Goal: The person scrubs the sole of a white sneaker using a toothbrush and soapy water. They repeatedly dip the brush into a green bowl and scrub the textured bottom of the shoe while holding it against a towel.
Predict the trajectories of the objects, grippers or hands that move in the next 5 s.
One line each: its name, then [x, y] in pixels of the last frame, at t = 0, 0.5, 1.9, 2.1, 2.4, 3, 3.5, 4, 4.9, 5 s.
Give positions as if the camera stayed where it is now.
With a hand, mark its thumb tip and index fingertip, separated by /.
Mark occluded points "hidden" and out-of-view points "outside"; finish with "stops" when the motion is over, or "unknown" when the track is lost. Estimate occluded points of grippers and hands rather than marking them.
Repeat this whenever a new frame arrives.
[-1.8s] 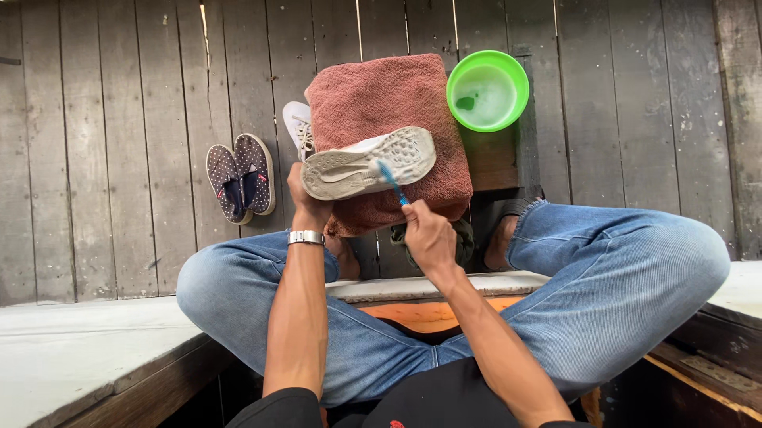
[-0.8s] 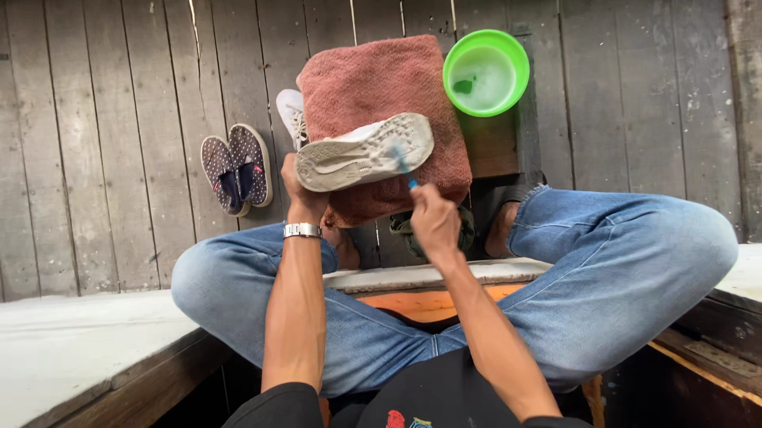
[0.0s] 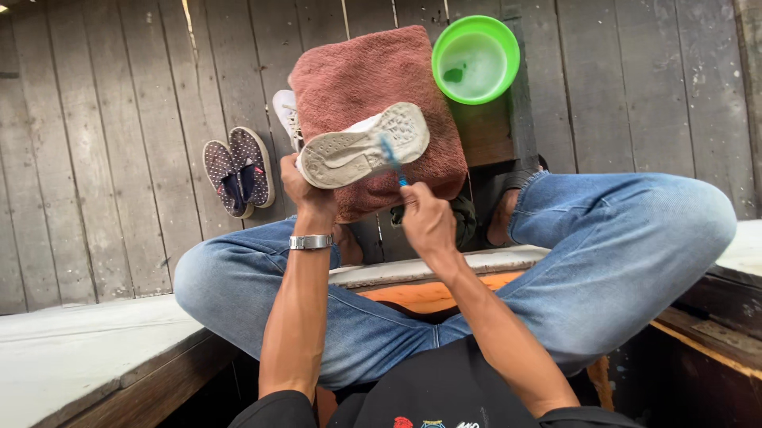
blue toothbrush: [396, 166] [419, 154] [403, 164] [408, 163] [395, 170] [401, 163] [425, 152] [396, 165] [382, 171] [404, 162]
right hand: [410, 185]/[406, 200] [426, 188]/[415, 195] [427, 187]/[416, 190] [428, 189]/[414, 192] [420, 194]/[409, 202] [425, 187]/[415, 200] [435, 186]/[422, 186] [418, 187]/[411, 196] [407, 189]/[403, 205] [418, 180]/[416, 194]

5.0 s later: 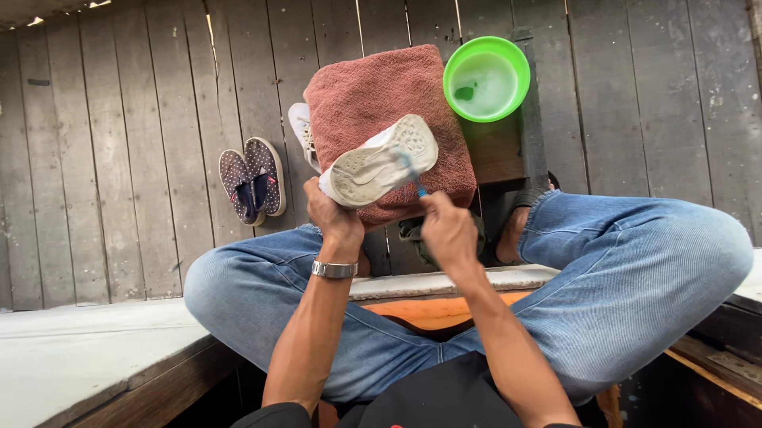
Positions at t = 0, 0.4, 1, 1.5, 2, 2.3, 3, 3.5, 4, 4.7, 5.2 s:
blue toothbrush: [414, 180] [425, 171] [426, 166] [423, 177] [433, 174] [435, 173] [412, 180] [436, 164] [411, 178] [435, 165] [409, 168]
right hand: [428, 198]/[425, 211] [436, 200]/[426, 205] [440, 194]/[434, 208] [438, 197]/[435, 219] [440, 199]/[433, 212] [443, 198]/[435, 209] [430, 200]/[425, 214] [441, 193]/[432, 201] [435, 199]/[425, 203] [441, 188]/[438, 206] [431, 195]/[423, 204]

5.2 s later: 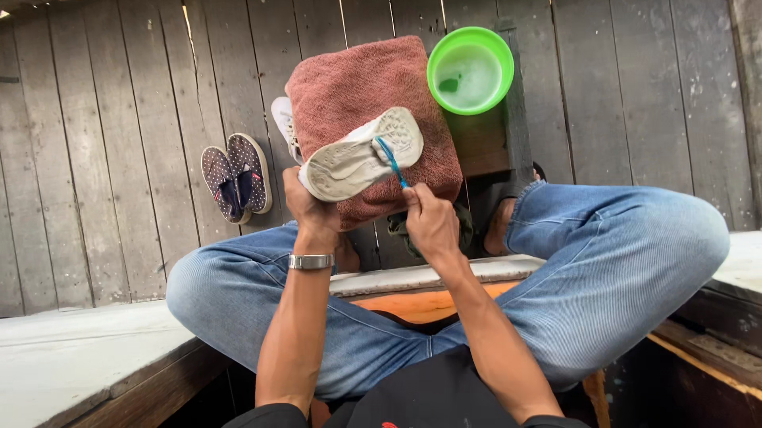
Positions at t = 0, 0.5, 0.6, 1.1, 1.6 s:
blue toothbrush: [394, 165] [414, 167] [396, 175] [407, 172] [424, 165]
left hand: [303, 172]/[309, 171] [299, 161]/[313, 147] [296, 164]/[315, 148] [301, 156]/[318, 146] [296, 164]/[319, 152]
right hand: [417, 191]/[409, 201] [420, 190]/[415, 201] [406, 197]/[404, 206] [420, 189]/[414, 201] [431, 182]/[424, 189]

